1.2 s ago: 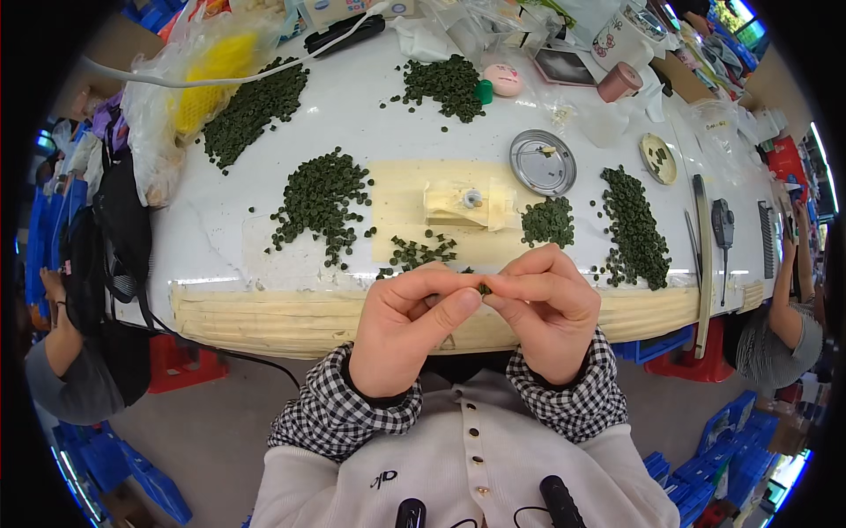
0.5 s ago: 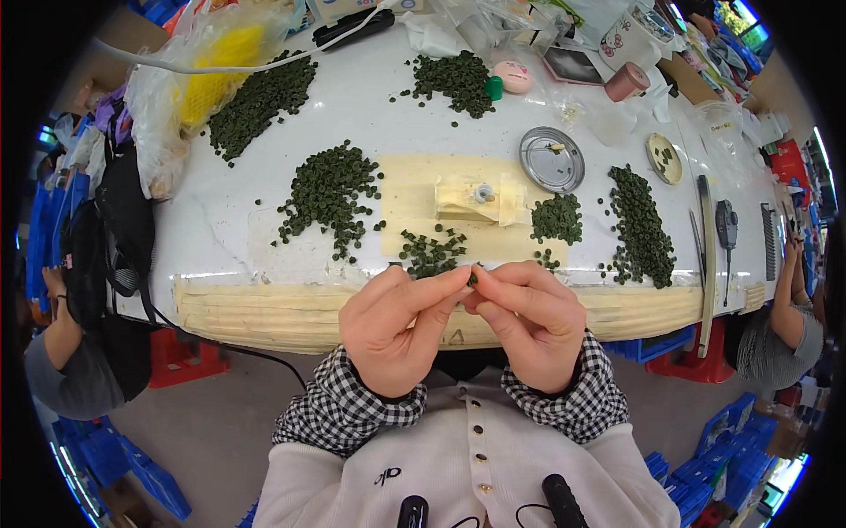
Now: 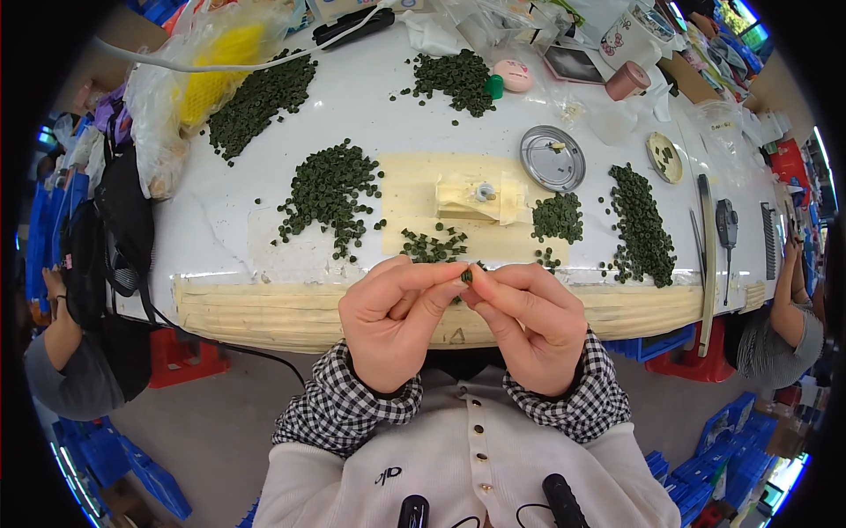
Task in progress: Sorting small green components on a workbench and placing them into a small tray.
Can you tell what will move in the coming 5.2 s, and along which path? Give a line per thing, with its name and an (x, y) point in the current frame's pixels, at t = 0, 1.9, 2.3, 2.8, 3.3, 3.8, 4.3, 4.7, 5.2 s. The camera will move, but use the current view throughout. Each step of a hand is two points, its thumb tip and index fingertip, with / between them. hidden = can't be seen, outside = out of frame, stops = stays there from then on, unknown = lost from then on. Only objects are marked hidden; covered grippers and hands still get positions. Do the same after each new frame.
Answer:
wooden-handled glue needle: (485, 189) (471, 229) (496, 185) (490, 182) stops
small dark green component: (467, 276) hidden (459, 245) (453, 239) (456, 239) (459, 241) (447, 238) hidden hidden
right hand: (478, 307)/(472, 271) (479, 226)/(493, 213) (509, 184)/(523, 179) (511, 200)/(516, 175) (479, 276)/(466, 233) (479, 280)/(466, 235) (575, 295)/(568, 285) outside outside

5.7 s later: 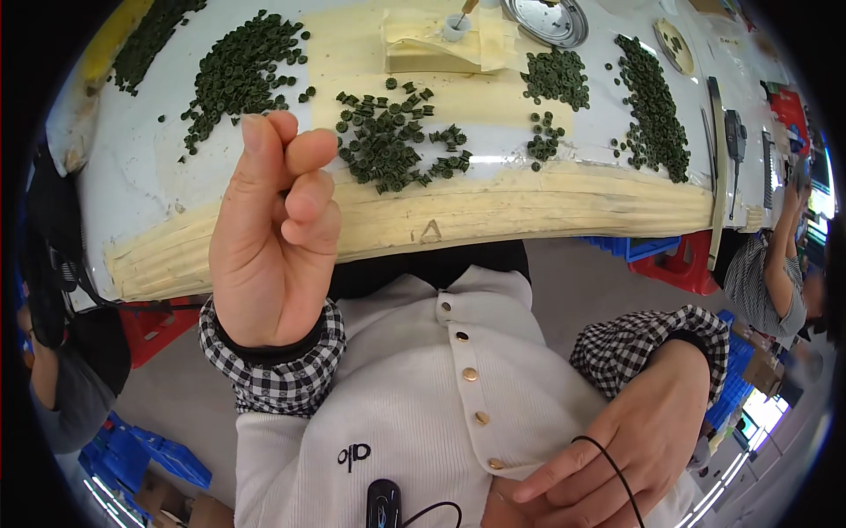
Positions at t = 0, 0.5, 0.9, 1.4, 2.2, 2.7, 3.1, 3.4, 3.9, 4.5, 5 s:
small dark green component: hidden hidden hidden (386, 162) (426, 168) (434, 170) (442, 171) (442, 169) (419, 167) stops
tiny green disc: hidden hidden hidden hidden (470, 155) (444, 170) hidden hidden hidden hidden hidden
left hand: (233, 142)/(283, 108) (280, 147)/(330, 104) (303, 160)/(342, 137) (350, 165)/(384, 135) (404, 173)/(427, 143) (411, 180)/(423, 154) (424, 189)/(418, 159) (423, 191)/(418, 160) (405, 183)/(408, 154) (413, 187)/(414, 149) (406, 181)/(410, 155)
right hand: outside/(590, 523) (623, 237)/(627, 231) (548, 181)/(555, 167) (540, 184)/(548, 174) (481, 161)/(462, 137) (450, 173)/(460, 156) (451, 177)/(462, 157) (453, 180)/(461, 154) (448, 204)/(431, 164) (455, 197)/(439, 151) (451, 205)/(430, 156)

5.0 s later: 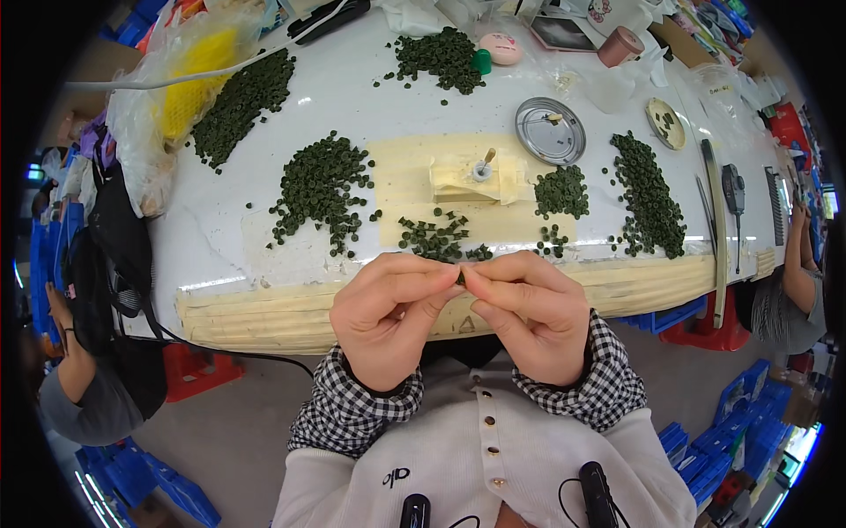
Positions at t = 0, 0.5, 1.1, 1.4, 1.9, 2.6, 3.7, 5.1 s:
wooden-handled glue needle: (489, 157) (489, 157) (489, 157) (489, 157) (493, 163) (482, 216) (480, 169) (480, 169)
small dark green component: (460, 279) (461, 274) (463, 274) (454, 261) (446, 235) (455, 240) (446, 236) hidden
left hand: (449, 288)/(452, 272) (454, 286)/(454, 264) (455, 288)/(454, 263) (447, 275)/(445, 250) (440, 248)/(437, 225) (446, 255)/(443, 232) (438, 249)/(434, 229) (383, 247)/(378, 228)
right hand: (480, 305)/(465, 274) (481, 299)/(469, 269) (483, 298)/(471, 267) (516, 238)/(514, 204) (510, 165)/(519, 147) (472, 221)/(485, 205) (500, 238)/(491, 206) (514, 266)/(506, 238)

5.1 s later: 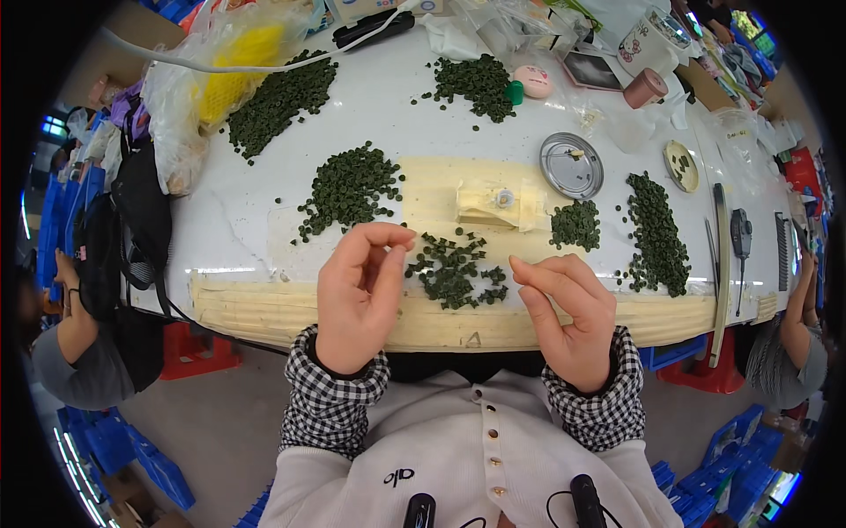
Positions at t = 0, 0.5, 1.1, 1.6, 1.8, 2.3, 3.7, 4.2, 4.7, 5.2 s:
handful of green components: hidden hidden hidden hidden (281, 198) (294, 211) (423, 295) (439, 297) (437, 292) (439, 303)
small dark green component: hidden hidden hidden hidden hidden hidden (459, 291) (474, 296) (476, 288) (496, 296)
tiny green disc: hidden hidden hidden hidden hidden hidden hidden (490, 294) (511, 284) (509, 289)
left hand: (405, 258)/(402, 239) (385, 241)/(333, 203) (363, 214)/(337, 216) (345, 194)/(321, 212) (274, 167)/(287, 197) (285, 180)/(298, 191) (442, 295)/(457, 276) (460, 300)/(473, 285) (458, 287)/(475, 278) (477, 292)/(493, 292)
right hand: (525, 290)/(521, 263) (518, 296)/(513, 274) (522, 300)/(516, 281) unknown

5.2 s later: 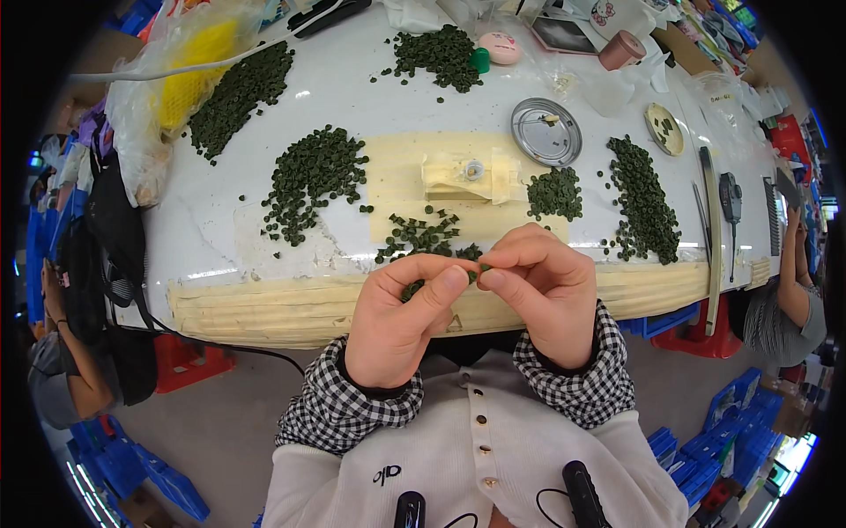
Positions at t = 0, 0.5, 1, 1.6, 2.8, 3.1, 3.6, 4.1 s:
handful of green components: (411, 289) (415, 285) (402, 288) (397, 313) (382, 307) (382, 313) (379, 302) (365, 258)
small dark green component: (472, 276) (470, 270) (467, 268) (474, 283) (460, 278) (458, 279) (457, 274) (449, 224)
left hand: (450, 274)/(468, 272) (444, 266)/(471, 268) (450, 267)/(462, 270) (460, 295)/(468, 265) (448, 289)/(446, 268) (446, 288)/(447, 270) (447, 283)/(444, 264) (439, 243)/(434, 218)
right hand: (488, 283)/(484, 259) (486, 286)/(480, 261) (485, 288)/(476, 264) (483, 293)/(482, 274) (475, 304)/(461, 273) (475, 308)/(460, 278) (476, 298)/(463, 268) (507, 191)/(509, 162)

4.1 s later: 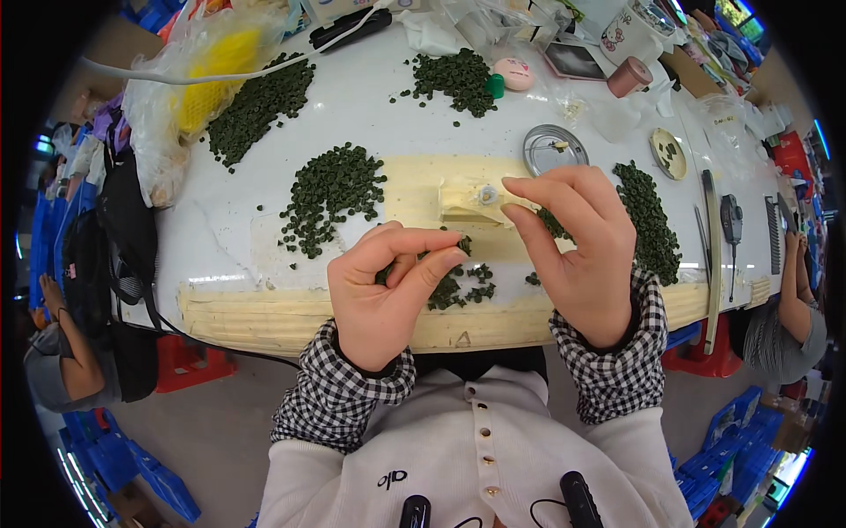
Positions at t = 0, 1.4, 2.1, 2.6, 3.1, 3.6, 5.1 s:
wooden-handled glue needle: (488, 193) (494, 231) (487, 192) stops
right hand: (519, 216)/(522, 189) (500, 228)/(502, 218) (509, 199)/(511, 170) (490, 287)/(470, 237) (493, 290)/(468, 243) (515, 260)/(507, 220) (536, 286)/(543, 277)

